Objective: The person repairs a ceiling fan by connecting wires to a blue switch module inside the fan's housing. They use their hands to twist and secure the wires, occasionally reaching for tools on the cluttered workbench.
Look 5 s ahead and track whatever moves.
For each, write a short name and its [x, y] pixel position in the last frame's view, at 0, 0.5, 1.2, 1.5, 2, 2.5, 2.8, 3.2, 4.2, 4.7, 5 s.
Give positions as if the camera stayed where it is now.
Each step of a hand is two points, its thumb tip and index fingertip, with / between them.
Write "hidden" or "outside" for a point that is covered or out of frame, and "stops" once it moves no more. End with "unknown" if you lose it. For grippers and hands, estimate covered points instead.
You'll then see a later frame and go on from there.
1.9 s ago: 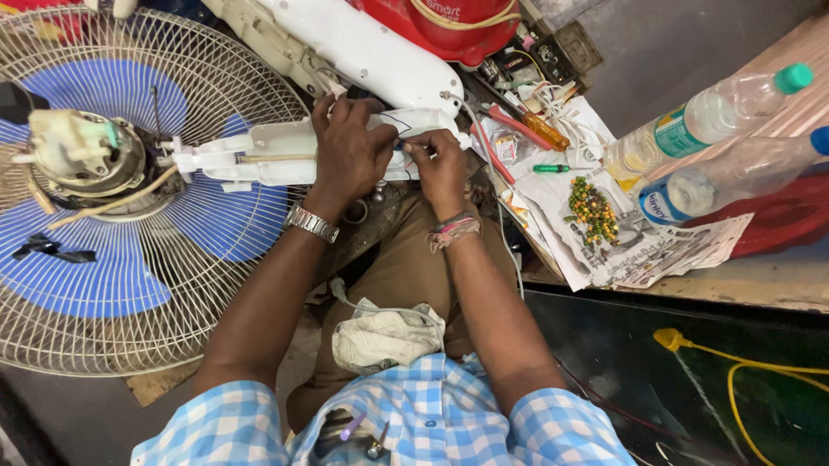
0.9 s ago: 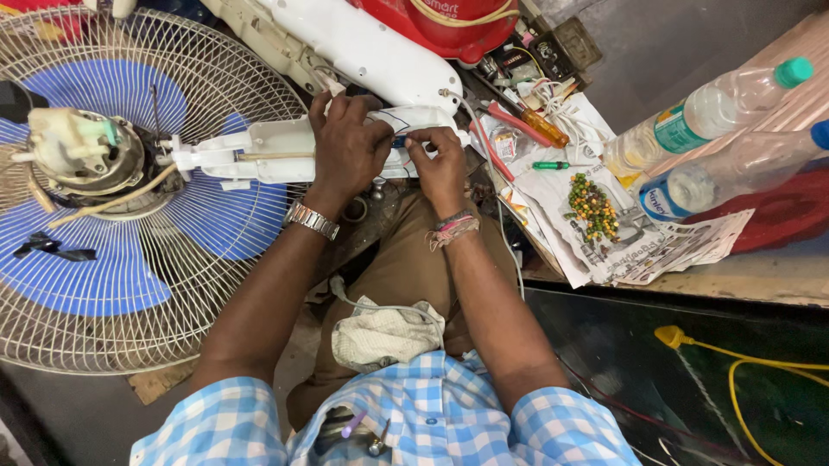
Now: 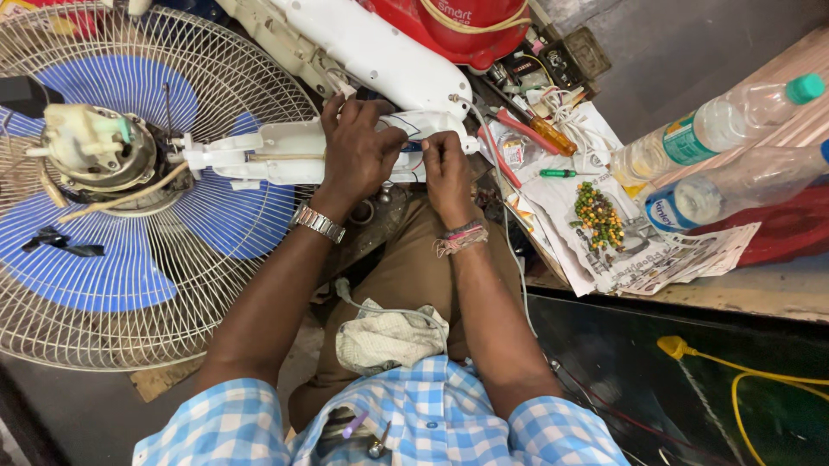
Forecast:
left hand: [400, 143]/[400, 143] [401, 146]/[401, 140] [397, 140]/[398, 138] [400, 145]/[399, 142] [397, 141]/[396, 136] [393, 129]/[393, 125] [395, 131]/[394, 126] [390, 132]/[391, 124] [380, 112]/[379, 109] [412, 163]/[417, 123] [410, 165]/[418, 129]
right hand: [426, 142]/[433, 144] [415, 150]/[418, 143] [417, 151]/[422, 145] [413, 148]/[417, 142] [423, 144]/[427, 141] [435, 142]/[437, 138] [422, 147]/[426, 139] [439, 146]/[437, 141] [458, 306]/[457, 295] [482, 181]/[483, 172] [453, 140]/[457, 133]

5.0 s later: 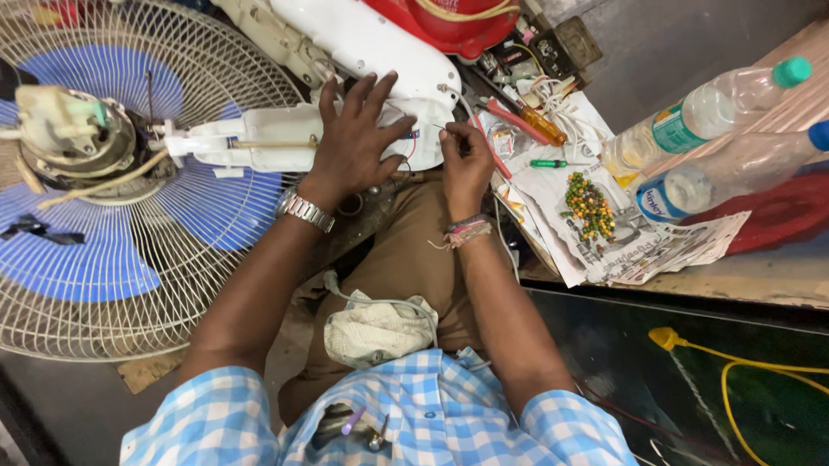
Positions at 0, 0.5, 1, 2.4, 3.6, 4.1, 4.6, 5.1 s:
left hand: [401, 158]/[409, 122] [396, 152]/[403, 147] [391, 148]/[397, 151] [395, 145]/[392, 142] [398, 140]/[394, 134] [398, 137]/[400, 132] [397, 131]/[399, 128] [396, 127]/[399, 128]
right hand: [445, 134]/[449, 127] [426, 133]/[427, 127] [419, 135]/[420, 129] [416, 130]/[422, 123] [414, 137]/[413, 130] [416, 143]/[418, 136] [412, 142]/[414, 136] [423, 134]/[423, 128]

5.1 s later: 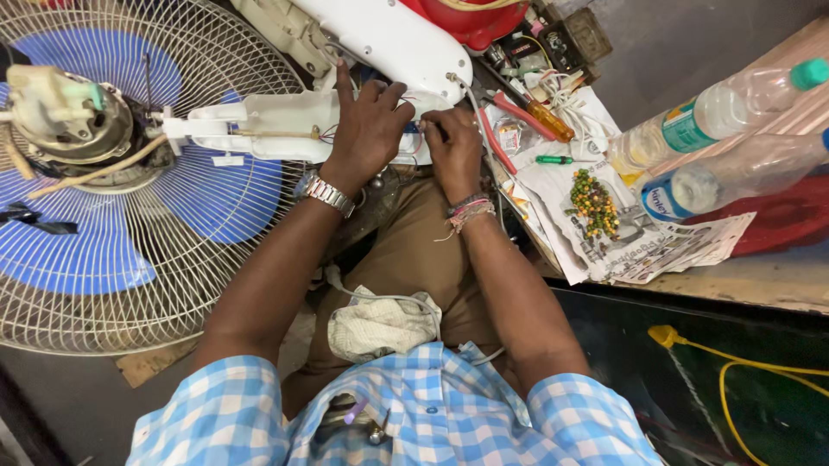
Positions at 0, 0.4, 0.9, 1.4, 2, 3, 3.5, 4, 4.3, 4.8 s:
blue-bladed fan with white housing: [203, 128] [203, 128] [203, 128] [203, 128] [203, 128] [203, 128] [183, 123] [198, 132] stops
thin red wire: hidden hidden hidden hidden hidden hidden [408, 132] [410, 145] stops
left hand: [399, 117]/[401, 117] [399, 113]/[403, 112] [399, 113]/[403, 112] [402, 117]/[403, 117] [403, 115]/[405, 102] [483, 20]/[484, 7] [355, 71]/[352, 52] [362, 93]/[367, 71] [370, 104]/[371, 78] [369, 109]/[372, 93]
right hand: [426, 124]/[427, 118] [420, 128]/[422, 123] [416, 133]/[416, 125] [411, 141]/[414, 134] [414, 133]/[416, 127] [443, 128]/[448, 121] [497, 100]/[504, 92] [420, 125]/[420, 108] [415, 124]/[416, 115] [427, 126]/[429, 117]

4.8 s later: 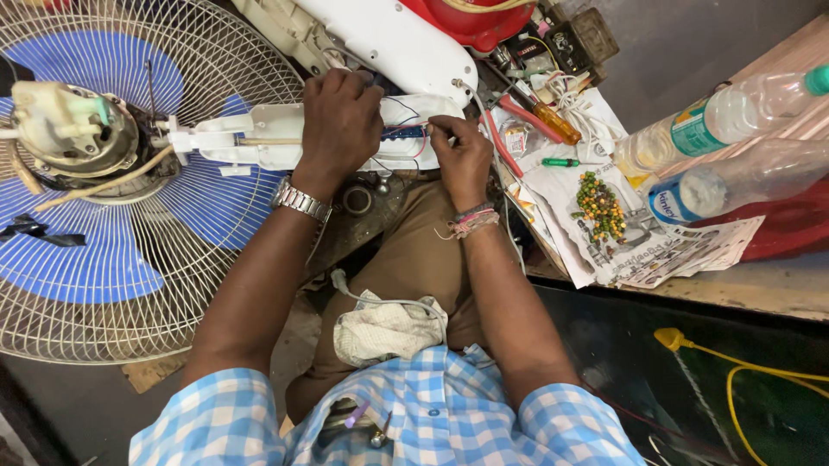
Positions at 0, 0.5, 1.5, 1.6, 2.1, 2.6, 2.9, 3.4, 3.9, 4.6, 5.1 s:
blue-bladed fan with white housing: [210, 140] [209, 139] [209, 136] [208, 135] [210, 137] [208, 136] [208, 137] [189, 117] [239, 103] [205, 95] [205, 95]
grey power cord with plug: [339, 278] [339, 278] [339, 278] [339, 278] [339, 278] [339, 278] [339, 278] [339, 278] [339, 278] [339, 278] [361, 269]
thin red wire: [421, 150] [419, 151] hidden hidden hidden hidden [422, 148] [421, 132] stops
left hand: [376, 111]/[378, 95] [376, 110]/[378, 97] [374, 112]/[376, 102] [373, 111]/[376, 100] [373, 113]/[376, 102] [372, 110]/[375, 99] [373, 105]/[377, 91] [362, 78]/[358, 71] [398, 135]/[413, 118] [491, 271]/[503, 261] [457, 339]/[458, 334]
right hand: [433, 128]/[436, 118] [424, 129]/[423, 122] [417, 130]/[417, 123] [416, 130]/[416, 123] [420, 132]/[420, 124] [417, 131]/[417, 123] [430, 143]/[431, 137] [466, 271]/[470, 258] [484, 336]/[487, 327] [463, 379]/[471, 353] [471, 320]/[465, 306]

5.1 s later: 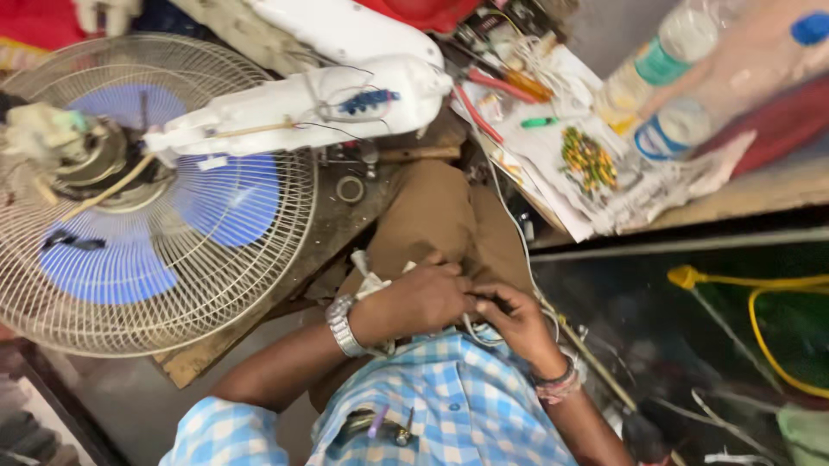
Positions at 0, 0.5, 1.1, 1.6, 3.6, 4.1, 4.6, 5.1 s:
grey power cord with plug: [363, 265] [407, 272] [494, 230] hidden [542, 256] stops
left hand: [463, 318]/[465, 314] [496, 382]/[487, 370] [531, 401]/[529, 388] [502, 283]/[496, 281] [405, 175]/[403, 168] [333, 122]/[345, 112] [323, 118]/[350, 118] [320, 115]/[343, 131]
right hand: [478, 301]/[472, 289] [441, 288]/[429, 270] [526, 272]/[520, 228] outside unknown

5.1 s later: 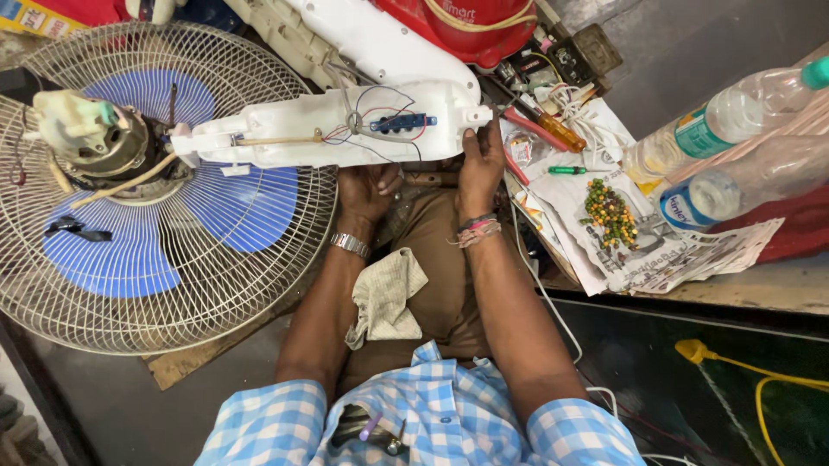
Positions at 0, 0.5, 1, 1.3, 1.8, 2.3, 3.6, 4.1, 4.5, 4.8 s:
left hand: [351, 133]/[372, 152] [346, 141]/[373, 143] [349, 140]/[368, 147] [350, 146]/[371, 149] [353, 146]/[371, 154] [352, 145]/[374, 151] [350, 141]/[386, 143] [357, 134]/[387, 146] [358, 140]/[386, 137] [350, 139]/[379, 138]

